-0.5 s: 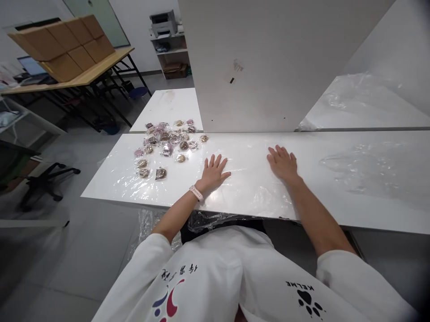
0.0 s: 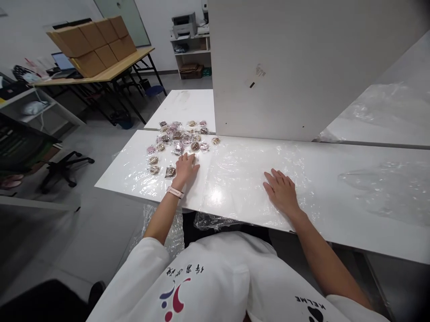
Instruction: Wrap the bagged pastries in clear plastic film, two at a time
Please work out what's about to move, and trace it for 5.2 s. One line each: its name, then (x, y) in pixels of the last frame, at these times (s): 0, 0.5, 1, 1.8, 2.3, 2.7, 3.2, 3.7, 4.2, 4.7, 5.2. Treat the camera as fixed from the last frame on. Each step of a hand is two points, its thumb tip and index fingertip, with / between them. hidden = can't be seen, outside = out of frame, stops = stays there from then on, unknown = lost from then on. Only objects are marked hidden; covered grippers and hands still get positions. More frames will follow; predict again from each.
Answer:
clear plastic film sheet: (255, 182) (255, 182) (255, 182) (255, 182) (255, 182) (254, 181) (261, 178) (277, 180) (268, 173) (269, 175) (272, 171)
square dark bagged pastry: (170, 172) (168, 166) (171, 167) (179, 159) (263, 193) (258, 193) (258, 193) (259, 192) (257, 194) (256, 196) (261, 195)
round golden bagged pastry: (193, 159) (178, 164) (180, 165) (188, 158) (277, 197) (274, 197) (274, 197) (276, 199) (270, 203) (268, 204) (271, 200)
left hand: (197, 164)/(194, 155) (183, 166)/(176, 163) (176, 168)/(177, 163) (189, 158)/(191, 153) (271, 214)/(278, 192) (207, 219)/(215, 210) (221, 176)/(223, 170) (281, 212)/(288, 202) (272, 212)/(272, 212) (260, 210)/(265, 208) (258, 186)/(262, 182)
right hand: (267, 184)/(264, 174) (267, 184)/(265, 174) (268, 184)/(265, 174) (268, 182)/(265, 173) (292, 177)/(286, 171) (289, 230)/(290, 218) (289, 227)/(289, 217) (325, 233)/(317, 229) (255, 189)/(256, 190) (259, 185)/(258, 184) (269, 205)/(263, 191)

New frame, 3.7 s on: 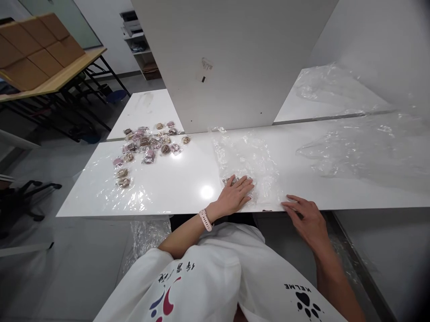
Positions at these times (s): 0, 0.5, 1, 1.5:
clear plastic film sheet: (247, 167) (238, 163) (240, 164) (241, 160)
round golden bagged pastry: (247, 185) (242, 190) (240, 191) (242, 188)
left hand: (252, 197)/(257, 186) (245, 199)/(245, 198) (234, 199)/(238, 196) (230, 177)/(232, 172)
right hand: (288, 206)/(283, 203) (225, 180)/(228, 181) (229, 176)/(229, 175) (240, 193)/(233, 181)

